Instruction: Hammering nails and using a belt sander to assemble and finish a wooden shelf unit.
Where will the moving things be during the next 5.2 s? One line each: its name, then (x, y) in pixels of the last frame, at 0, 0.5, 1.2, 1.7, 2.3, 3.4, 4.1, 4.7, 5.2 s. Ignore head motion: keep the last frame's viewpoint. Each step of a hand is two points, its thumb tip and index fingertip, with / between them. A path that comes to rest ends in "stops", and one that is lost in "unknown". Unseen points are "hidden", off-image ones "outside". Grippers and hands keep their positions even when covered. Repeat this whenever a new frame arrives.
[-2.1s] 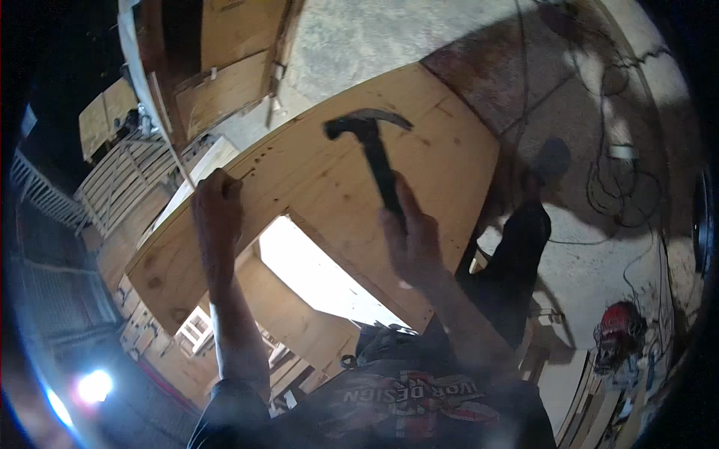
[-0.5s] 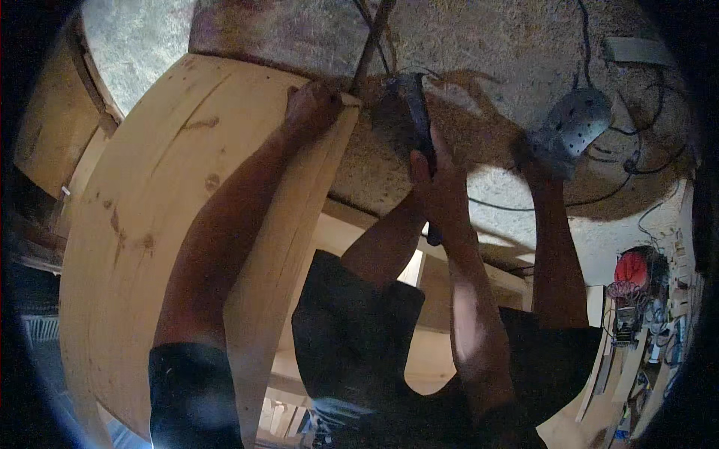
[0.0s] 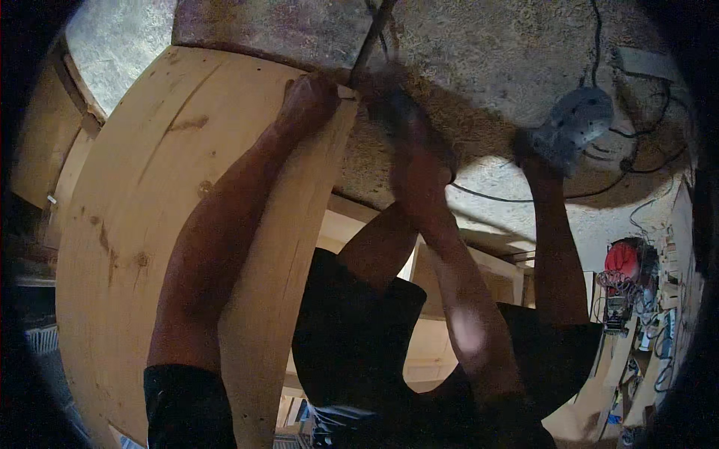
claw hammer with red and black handle: (407, 121) (404, 122) (484, 34) (421, 44) (410, 46) outside outside outside outside
long steel nail used as a punch: (346, 98) (341, 104) (290, 92) (295, 90) (245, 58) (234, 83) (209, 57) (200, 73) (201, 60)
left hand: (330, 91)/(329, 88) (321, 89)/(316, 87) (278, 90)/(275, 92) (282, 83)/(279, 85) (238, 59)/(235, 60) (236, 72)/(232, 74) (208, 59)/(209, 59) (185, 74)/(185, 77) (187, 64)/(186, 66)
right hand: (416, 131)/(442, 106) (399, 147)/(415, 120) (445, 61)/(458, 36) (400, 82)/(419, 53) (394, 79)/(413, 58) (349, 33)/(362, 14) (379, 29)/(405, 6) outside (257, 11)/outside

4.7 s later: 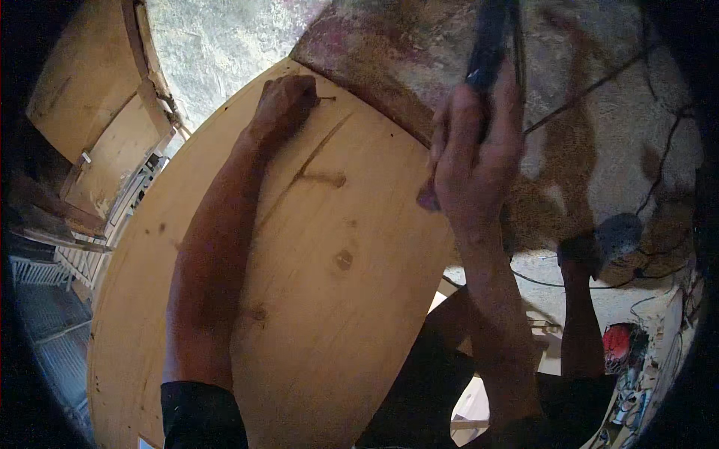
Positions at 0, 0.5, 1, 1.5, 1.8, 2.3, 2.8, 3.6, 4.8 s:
claw hammer with red and black handle: (485, 62) (473, 74) (402, 84) (408, 5) (354, 82) (554, 200) hidden hidden hidden
long steel nail used as a punch: (324, 99) (327, 84) (286, 71) (283, 75) (295, 78) hidden hidden hidden hidden
left hand: (308, 93)/(305, 96) (311, 82)/(308, 83) (277, 73)/(274, 71) (270, 77)/(266, 79) (280, 77)/(276, 78) (475, 186)/(465, 177) outside (222, 415)/(213, 395) (171, 421)/(173, 414)
right hand: (464, 94)/(478, 60) (455, 102)/(475, 74) (405, 106)/(417, 71) (385, 34)/(415, 3) (359, 91)/(369, 62) (510, 204)/(524, 199) unknown

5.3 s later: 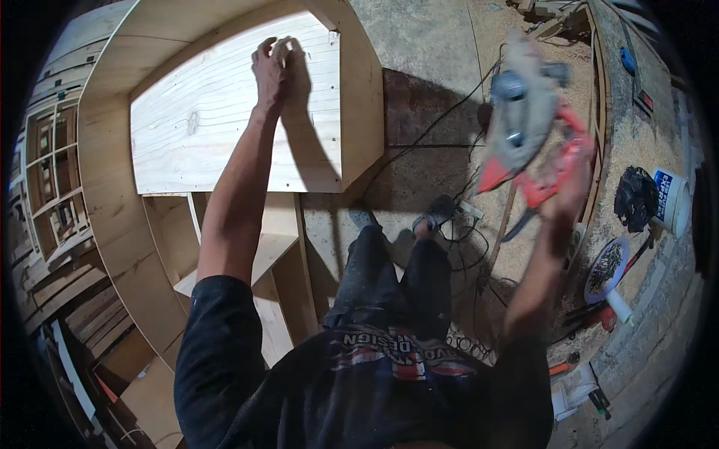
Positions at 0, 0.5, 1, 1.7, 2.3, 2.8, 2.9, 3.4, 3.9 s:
red and grey electric planer/sander: (528, 129) (372, 139) (382, 93) (385, 60) (379, 127) (383, 67) (381, 64) (407, 112) (435, 231)
left hand: (296, 54)/(292, 43) (291, 60)/(282, 45) (292, 60)/(284, 46) (291, 61)/(284, 46) (292, 61)/(283, 45) (290, 64)/(284, 46) (289, 65)/(283, 46) (287, 64)/(281, 46) (332, 73)/(300, 40)
right hand: (590, 145)/(568, 114) (430, 143)/(406, 139) (441, 94)/(416, 94) (435, 51)/(415, 44) (440, 129)/(416, 128) (440, 65)/(418, 70) (438, 60)/(417, 52) (461, 115)/(433, 106) (461, 242)/(447, 240)

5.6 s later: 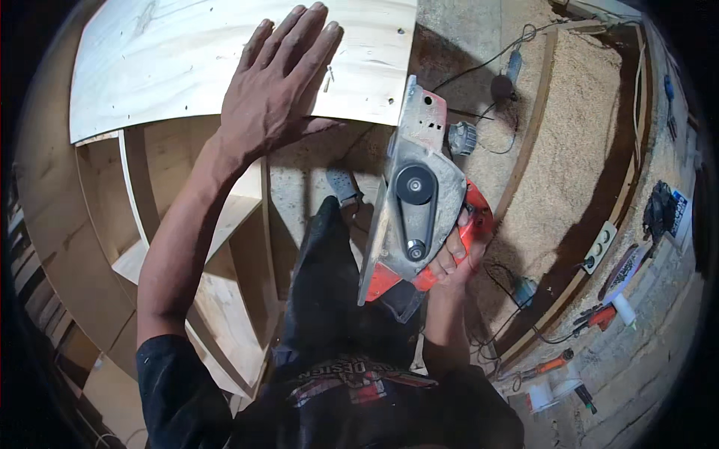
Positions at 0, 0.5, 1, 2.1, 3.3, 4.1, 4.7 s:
red and grey electric planer/sander: (421, 202) (436, 174) (437, 151) (464, 225) (423, 252) (653, 243) (676, 173)
long steel nail used as a punch: (328, 79) (328, 79) (328, 79) hidden (280, 202) hidden hidden
left hand: (328, 123)/(340, 26) (345, 122)/(333, 26) (336, 125)/(342, 29) (386, 64)/(352, 19) (283, 211)/(285, 195) (255, 244)/(255, 238) (299, 234)/(298, 227)
right hand: (493, 233)/(461, 216) (513, 203)/(479, 203) (512, 179)/(473, 151) (506, 235)/(487, 221) (441, 268)/(444, 244) (677, 232)/(672, 226) (676, 182)/(671, 179)

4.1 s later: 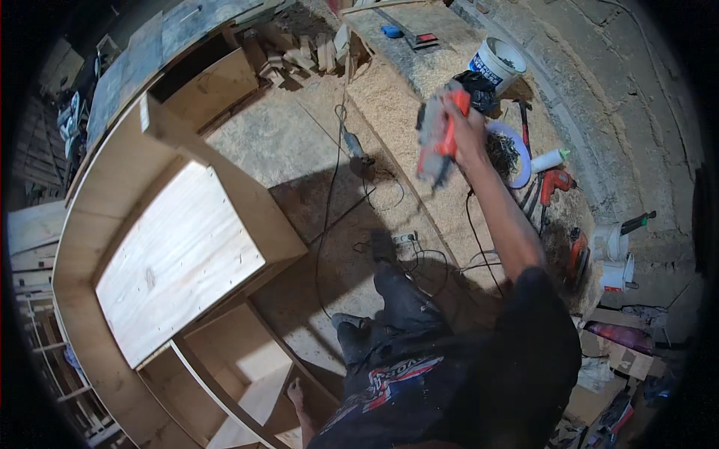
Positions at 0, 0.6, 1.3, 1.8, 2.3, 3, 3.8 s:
claw hammer with red and black handle: (525, 126) (525, 126) (513, 138) (542, 101) (453, 184) (312, 328) (271, 309)
red and grey electric planer/sander: (443, 132) (441, 68) stops
long steel nail used as a punch: hidden hidden hidden hidden (360, 284) (270, 344) (204, 285)
left hand: (299, 379)/(297, 376) (305, 343)/(305, 342) (319, 313)/(308, 312) (346, 301)/(337, 302) (372, 287)/(358, 271) (275, 345)/(273, 341) (202, 287)/(203, 290)
right hand: (443, 102)/(441, 105) (455, 66)/(456, 68) (505, 148)/(508, 150) (540, 111)/(542, 116) (438, 175)/(436, 173) (316, 323)/(308, 301) (279, 285)/(273, 278)

